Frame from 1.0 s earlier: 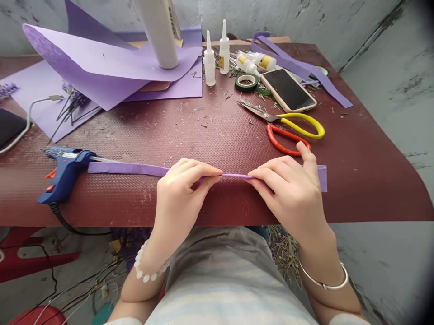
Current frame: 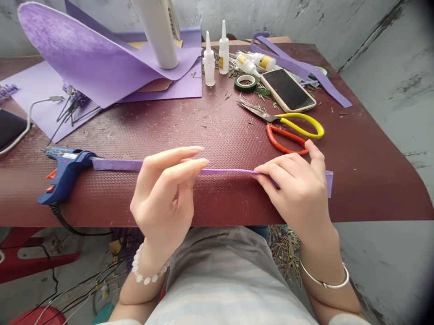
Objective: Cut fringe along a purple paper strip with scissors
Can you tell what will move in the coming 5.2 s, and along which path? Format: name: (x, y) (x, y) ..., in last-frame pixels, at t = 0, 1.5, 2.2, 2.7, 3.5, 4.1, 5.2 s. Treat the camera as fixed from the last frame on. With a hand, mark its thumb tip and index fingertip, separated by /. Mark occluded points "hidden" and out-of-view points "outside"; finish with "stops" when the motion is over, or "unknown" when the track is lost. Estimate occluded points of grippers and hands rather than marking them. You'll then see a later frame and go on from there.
long folded purple paper strip: (213, 171) (214, 168) (225, 178) (227, 175) (220, 171) (223, 177) (213, 184)
right hand: (259, 168)/(256, 176) (264, 165)/(263, 174) (260, 166)/(260, 172) (256, 171)/(253, 175) (268, 164)/(265, 170) (272, 165)/(266, 171) (266, 167)/(262, 173)

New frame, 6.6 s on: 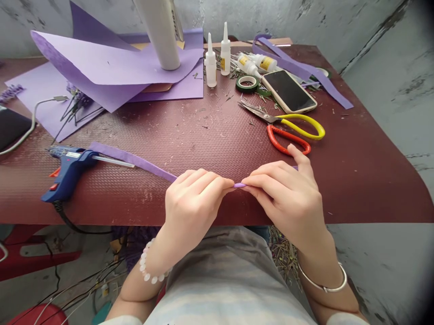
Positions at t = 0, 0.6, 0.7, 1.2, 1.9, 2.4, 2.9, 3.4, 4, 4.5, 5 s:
long folded purple paper strip: (197, 183) (195, 183) (193, 183) (185, 179) (179, 172) (175, 168) (175, 167) (172, 168) (167, 167) (161, 167) (160, 167)
left hand: (232, 181)/(230, 189) (236, 181)/(235, 190) (233, 179)/(232, 187) (232, 180)/(234, 188) (227, 178)/(232, 185) (231, 182)/(235, 191) (225, 183)/(231, 193) (223, 184)/(229, 193) (218, 181)/(225, 191) (213, 178)/(217, 187) (214, 175)/(217, 183)
right hand: (244, 178)/(247, 188) (249, 178)/(244, 187) (248, 178)/(247, 184) (245, 179)/(246, 190) (255, 175)/(268, 155) (251, 182)/(274, 153) (258, 180)/(283, 166) (258, 181)/(289, 168) (260, 183)/(292, 162) (293, 165)/(322, 162) (263, 177)/(288, 165)

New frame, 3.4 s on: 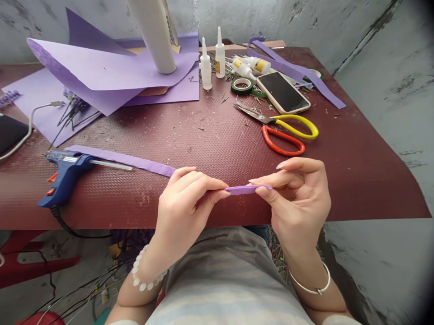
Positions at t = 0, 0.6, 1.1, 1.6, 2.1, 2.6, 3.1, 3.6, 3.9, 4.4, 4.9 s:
long folded purple paper strip: (168, 171) (162, 170) (157, 170) (156, 170) (153, 169) (153, 169) (156, 172) (153, 172) stops
left hand: (218, 185)/(225, 194) (214, 182)/(220, 191) (209, 179)/(213, 188) (210, 176)/(213, 184) (208, 176)/(213, 184) (208, 176)/(212, 184) (213, 180)/(217, 188) (207, 177)/(212, 186) stops
right hand: (253, 181)/(281, 168) (255, 183)/(284, 162) (286, 165)/(313, 161) (258, 177)/(281, 165) (264, 173)/(271, 167) (259, 175)/(261, 183) (276, 173)/(271, 200) (256, 176)/(264, 172) (270, 173)/(268, 193) (261, 171)/(262, 167) (256, 171)/(265, 198)

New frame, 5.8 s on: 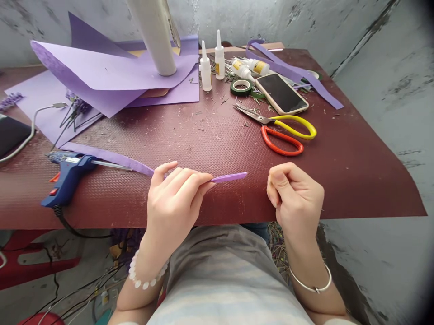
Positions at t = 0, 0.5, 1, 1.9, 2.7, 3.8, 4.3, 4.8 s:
long folded purple paper strip: (151, 172) (151, 172) (151, 172) (162, 178) (173, 179) (157, 176) (170, 177) (176, 180)
left hand: (207, 178)/(211, 185) (208, 176)/(211, 184) (208, 177)/(212, 184) (215, 185)/(227, 191) (231, 190)/(235, 198) (207, 177)/(213, 184) (225, 188)/(233, 186) (238, 192)/(241, 197)
right hand: (271, 166)/(268, 187) (253, 175)/(259, 163) (254, 173)/(252, 159) (240, 202)/(238, 167) (237, 196)/(240, 189) (278, 165)/(282, 146) (231, 226)/(249, 147) (255, 208)/(234, 167)

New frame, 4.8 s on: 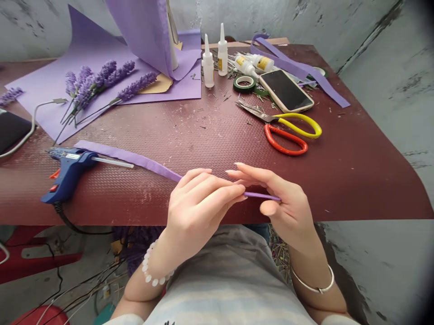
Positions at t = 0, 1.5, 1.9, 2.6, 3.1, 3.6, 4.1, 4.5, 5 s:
long folded purple paper strip: (177, 178) (170, 163) (170, 162) (171, 161) (173, 162) (174, 161) (175, 164) (171, 167) (169, 167)
left hand: (240, 191)/(244, 196) (212, 176)/(219, 190) (220, 181)/(225, 181) (222, 183)/(240, 181) (218, 179)/(222, 187) (214, 177)/(235, 164) (223, 179)/(238, 167) (227, 181)/(237, 182) (227, 178)/(235, 183)
right hand: (259, 208)/(237, 166) (263, 186)/(246, 191) (259, 185)/(246, 189) (263, 182)/(247, 186) (262, 180)/(247, 186) (253, 185)/(253, 188) (268, 184)/(247, 189) (287, 163)/(269, 188) (263, 169)/(259, 161)

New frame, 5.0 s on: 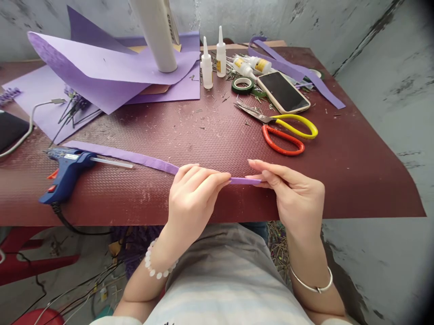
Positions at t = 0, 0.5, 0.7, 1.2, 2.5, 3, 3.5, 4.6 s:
long folded purple paper strip: (168, 167) (166, 167) (166, 167) (167, 168) (170, 169) (172, 176) (169, 175) (172, 171)
left hand: (225, 178)/(233, 183) (224, 179)/(230, 184) (222, 179)/(229, 184) (219, 181)/(228, 188) (193, 178)/(211, 172) (218, 186)/(232, 185) (209, 181)/(226, 179) (220, 187)/(226, 192)
right hand: (260, 168)/(256, 161) (287, 161)/(262, 171) (270, 167)/(262, 151) (290, 180)/(269, 181) (244, 189)/(240, 193) (242, 195)/(241, 167) (329, 184)/(284, 172) (248, 204)/(245, 204)

